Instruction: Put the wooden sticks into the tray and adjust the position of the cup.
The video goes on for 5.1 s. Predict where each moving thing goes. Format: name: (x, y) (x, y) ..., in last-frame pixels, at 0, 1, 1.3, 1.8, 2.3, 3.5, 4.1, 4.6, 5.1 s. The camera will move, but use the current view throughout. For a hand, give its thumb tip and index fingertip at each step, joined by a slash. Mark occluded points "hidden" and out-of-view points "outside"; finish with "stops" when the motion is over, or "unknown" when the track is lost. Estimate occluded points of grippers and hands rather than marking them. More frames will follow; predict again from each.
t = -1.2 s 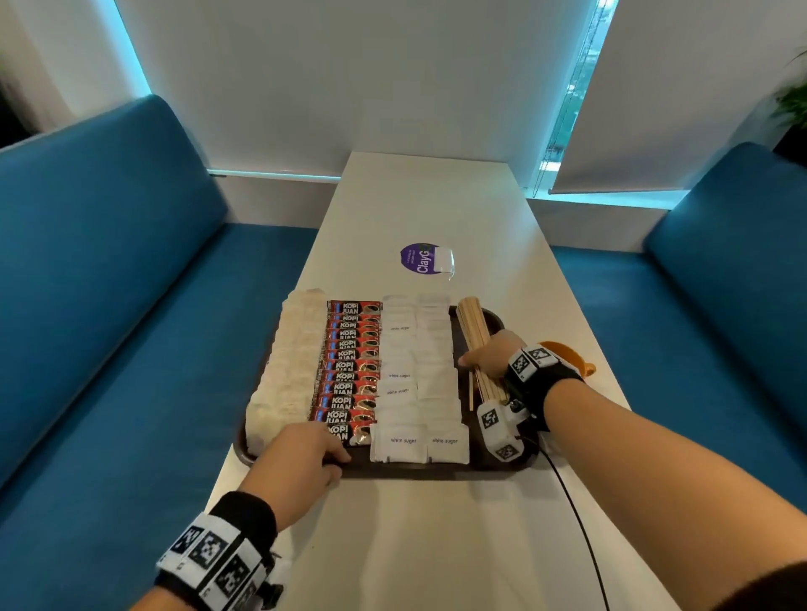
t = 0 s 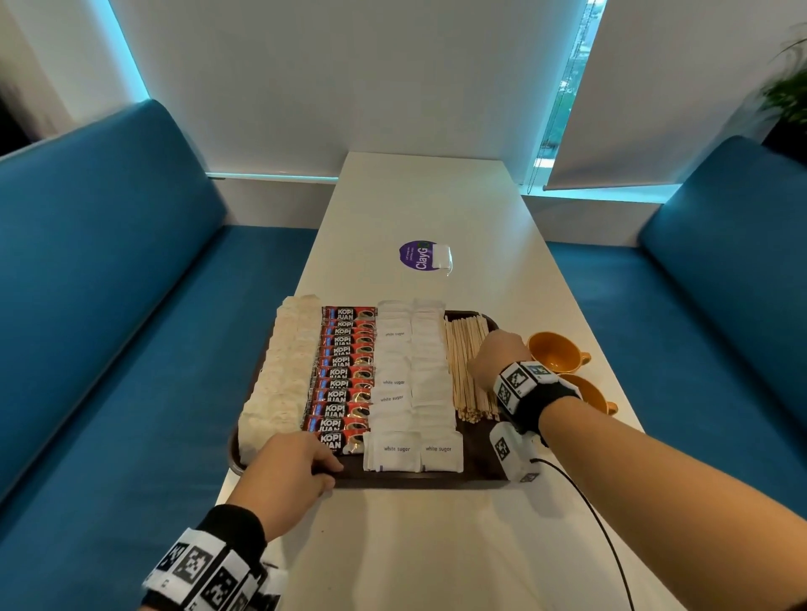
bundle of wooden sticks: (470, 368) (471, 374) (471, 374) (471, 369) (474, 369) (477, 363) (479, 367) (466, 327) (461, 307)
dark brown tray with sachets: (376, 398) (376, 398) (376, 398) (376, 398) (376, 398) (376, 398) (387, 398) (382, 346) (383, 324)
left hand: (336, 478)/(346, 466) (334, 475)/(347, 465) (338, 473)/(349, 462) (335, 470)/(346, 457) (333, 474)/(345, 464) (337, 474)/(350, 463) (262, 471)/(225, 426) (269, 409)/(256, 385) (280, 385)/(247, 357)
right hand: (478, 359)/(486, 362) (439, 341)/(446, 329) (440, 348)/(448, 335) (466, 347)/(472, 337) (481, 403)/(481, 413) (457, 414)/(457, 420) (499, 477)/(513, 425) (484, 406)/(506, 374) (479, 386)/(500, 356)

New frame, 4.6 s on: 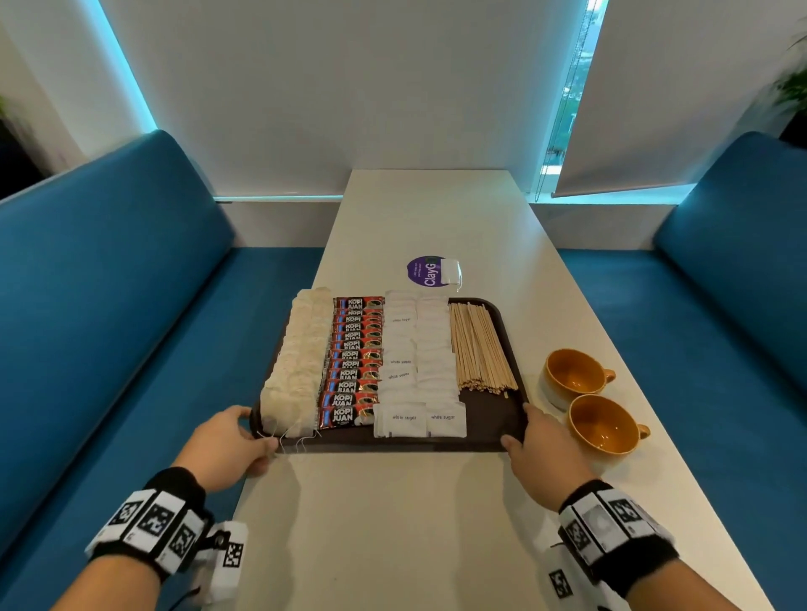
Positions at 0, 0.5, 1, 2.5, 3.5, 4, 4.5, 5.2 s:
bundle of wooden sticks: (480, 348) (473, 326) stops
dark brown tray with sachets: (392, 372) (392, 348) stops
orange cup: (574, 377) (574, 377) (574, 377) (530, 302) (530, 281) stops
orange cup: (601, 428) (601, 428) (601, 428) (525, 398) (526, 396) (566, 332) (539, 318) (532, 308)
left hand: (277, 442)/(263, 417) (288, 416)/(254, 386) (494, 336)/(498, 331) (510, 449)/(513, 415) (505, 435)/(505, 420) (427, 417)/(432, 399) (408, 415)/(422, 404) (400, 416)/(418, 406)
right hand: (503, 432)/(525, 396) (497, 410)/(517, 377) (630, 390)/(626, 386) (545, 312)/(543, 301) (510, 443)/(516, 360) (544, 357)/(566, 315) (525, 334)/(541, 301) (520, 324)/(538, 289)

